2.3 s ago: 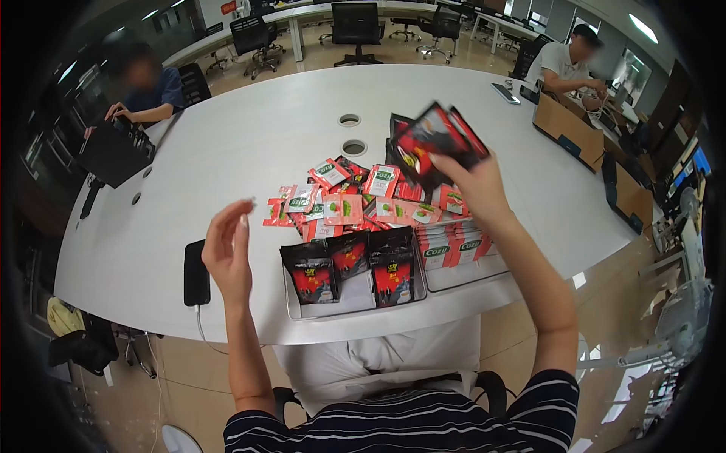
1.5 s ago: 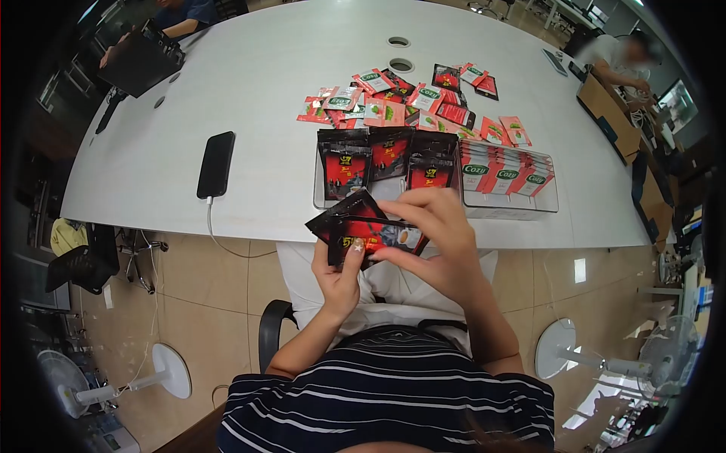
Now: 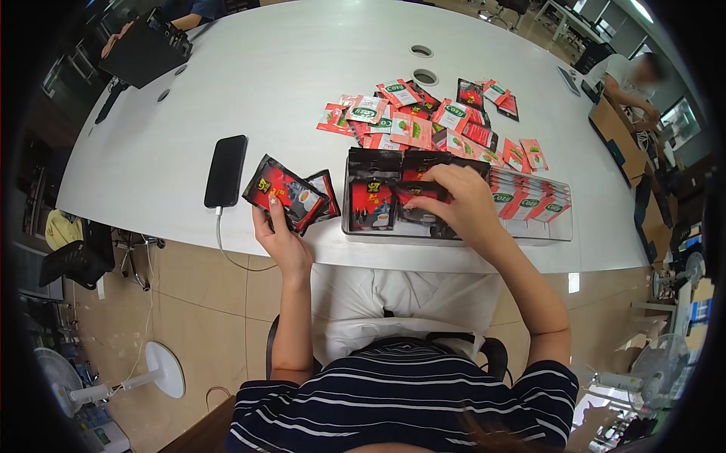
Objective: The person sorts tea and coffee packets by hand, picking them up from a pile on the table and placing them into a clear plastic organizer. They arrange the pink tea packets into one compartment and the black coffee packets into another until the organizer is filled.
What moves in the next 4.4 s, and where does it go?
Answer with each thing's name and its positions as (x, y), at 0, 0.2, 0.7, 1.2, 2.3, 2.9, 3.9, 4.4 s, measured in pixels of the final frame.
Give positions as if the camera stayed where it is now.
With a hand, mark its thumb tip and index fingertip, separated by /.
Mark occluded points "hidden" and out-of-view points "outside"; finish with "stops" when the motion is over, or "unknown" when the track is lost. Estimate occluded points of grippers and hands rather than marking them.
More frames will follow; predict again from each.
black and red coffee packet: (285, 194) (287, 195) (287, 195) (287, 193) (372, 236) (452, 164) (413, 197) (412, 189)
black and red coffee packet: (319, 197) (321, 198) (322, 200) (322, 199) (345, 257) (280, 187) (287, 190) (286, 191)
left hand: (271, 198)/(272, 187) (272, 198)/(272, 184) (273, 199)/(273, 185) (273, 199)/(274, 187) (365, 274)/(347, 227) (274, 193)/(243, 183) (273, 192)/(251, 182) (274, 192)/(251, 180)
right hand: (410, 207)/(430, 182) (415, 218)/(428, 192) (418, 203)/(419, 152) (420, 198)/(418, 148) (372, 259)/(361, 202) (457, 175)/(464, 153) (414, 204)/(401, 133) (419, 206)/(399, 135)

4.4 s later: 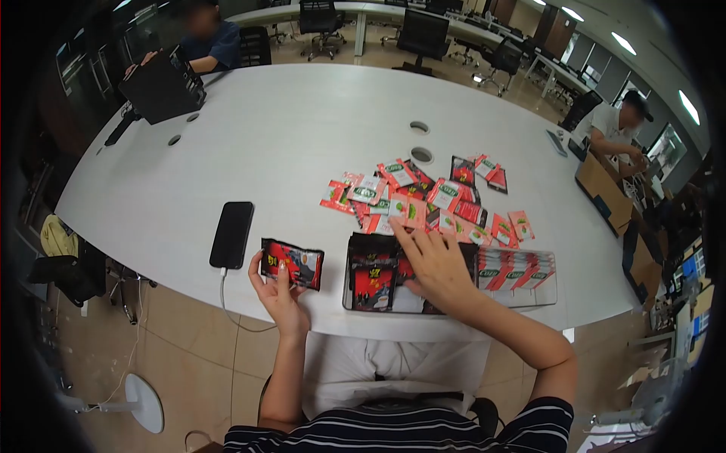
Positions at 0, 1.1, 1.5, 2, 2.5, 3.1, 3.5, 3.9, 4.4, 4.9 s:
black and red coffee packet: (292, 264) (294, 267) (363, 279) (372, 285) (364, 273) (364, 271) (369, 283) stops
left hand: (281, 265)/(259, 250) (290, 271)/(226, 247) (363, 289)/(343, 242) (334, 267)/(322, 232) (380, 323)/(343, 239) (381, 323)/(344, 240) (382, 324)/(342, 239) (381, 323)/(341, 239) (378, 320)/(337, 235) (339, 290)/(321, 232)
right hand: (412, 284)/(397, 222) (377, 287)/(362, 225) (395, 289)/(388, 253) (388, 300)/(381, 261) (376, 287)/(363, 221) (373, 288)/(359, 226) (408, 293)/(398, 222) (413, 282)/(401, 228) (574, 273)/(570, 262) (569, 291)/(551, 273)

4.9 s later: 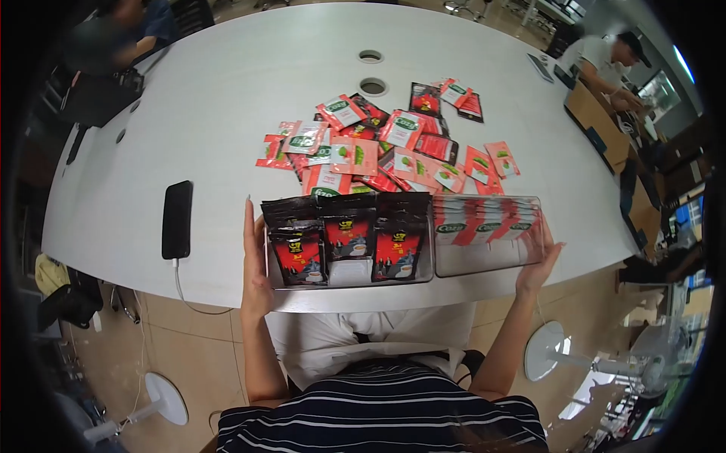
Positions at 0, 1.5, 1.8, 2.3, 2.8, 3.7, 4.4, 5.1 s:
pink Cozy tea packet: (402, 128) (408, 125) (513, 113) (494, 146) (489, 145) (556, 251) (515, 264) (457, 238)
pink Cozy tea packet: hidden hidden (510, 139) hidden hidden (507, 276) (432, 312) (443, 297)
pink Cozy tea packet: hidden hidden hidden hidden hidden (478, 280) (411, 324) (417, 313)
left hand: (253, 282)/(245, 204) (248, 275)/(247, 200) (246, 276)/(248, 200) (246, 277)/(248, 200) (250, 274)/(253, 198) (465, 320)/(456, 280) (426, 311)/(423, 297) (422, 300)/(430, 285)
right hand: (564, 244)/(542, 218) (455, 146)/(442, 139) (517, 127)/(513, 123) (502, 162)/(504, 159) (496, 160)/(496, 155) (523, 282)/(524, 272) (515, 273)/(520, 267) (461, 250)/(475, 226)

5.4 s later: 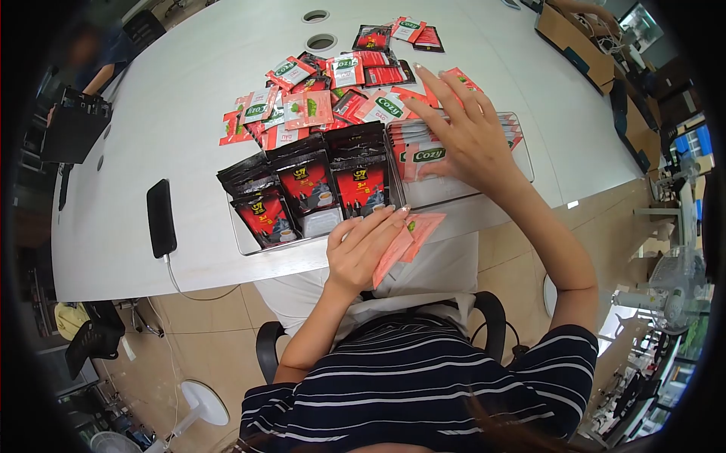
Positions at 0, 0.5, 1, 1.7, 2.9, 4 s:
pink Cozy tea packet: (422, 232) (424, 230) (408, 215) (510, 180) (461, 155) (462, 165)
pink Cozy tea packet: (391, 255) (392, 253) (376, 245) (389, 269) (418, 251) (450, 213)
left hand: (395, 238)/(399, 221) (394, 239)/(397, 222) (391, 233)/(389, 217) (414, 252)/(414, 232) (413, 233)/(419, 221) (435, 242)/(433, 213)
right hand: (424, 165)/(413, 105) (414, 177)/(391, 118) (438, 186)/(439, 142) (507, 194)/(522, 184) (464, 167)/(459, 133) (478, 215)/(489, 200)

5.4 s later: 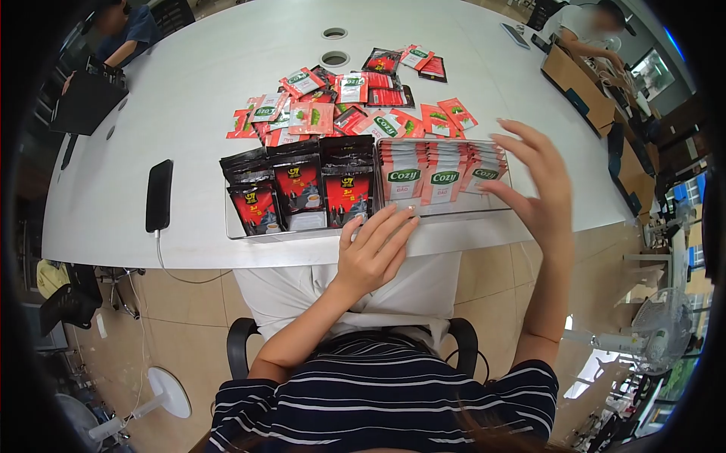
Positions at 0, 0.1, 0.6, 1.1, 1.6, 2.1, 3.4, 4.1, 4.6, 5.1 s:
black and red coffee packet: hidden hidden hidden hidden hidden hidden (447, 62) (461, 341) (481, 380) (428, 358)
black and red coffee packet: hidden hidden hidden hidden hidden hidden hidden (395, 362) (403, 374) (354, 357)
right hand: (487, 190)/(500, 137) (540, 226)/(573, 186) unknown

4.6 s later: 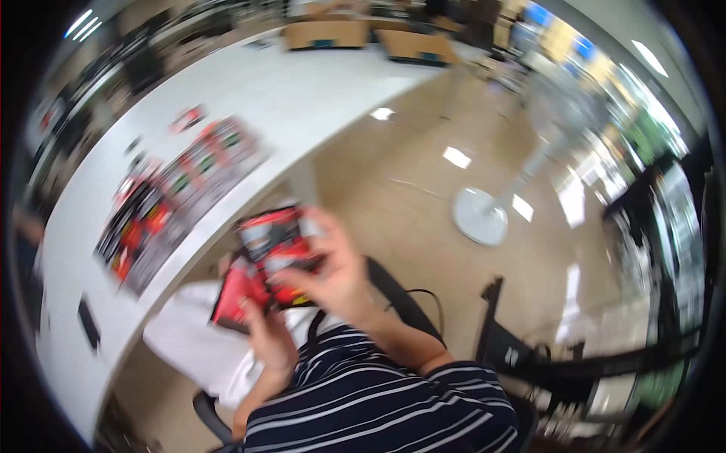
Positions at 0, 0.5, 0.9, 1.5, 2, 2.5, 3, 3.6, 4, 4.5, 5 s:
black and red coffee packet: (276, 240) (238, 265) (199, 237) (136, 213) (128, 245) (125, 242) (124, 243) (121, 236) (121, 236) hidden hidden
black and red coffee packet: hidden (209, 276) (133, 307) (98, 306) (100, 305) (100, 304) (103, 315) (146, 262) (148, 210) (129, 240) hidden
black and red coffee packet: (239, 297) (202, 310) (139, 340) (103, 331) (103, 330) (103, 330) (109, 342) (140, 289) (110, 294) (95, 286) (87, 302)
left hand: (238, 301)/(250, 270) (228, 291)/(219, 278) (133, 312)/(131, 311) (96, 309)/(96, 304) (98, 310)/(99, 306) (98, 309)/(99, 304) (103, 322)/(100, 322) (147, 289)/(139, 271) (111, 299)/(110, 299) (99, 293)/(92, 288) (97, 294)/(84, 296)
right hand: (280, 279)/(300, 215) (225, 260)/(228, 256) (195, 234)/(197, 205) (135, 215)/(119, 204) (133, 243)/(113, 237) (129, 233)/(103, 220) (132, 241)/(105, 225) (150, 260)/(152, 241) (155, 204)/(155, 186) (132, 243)/(117, 233) (143, 254)/(98, 226)

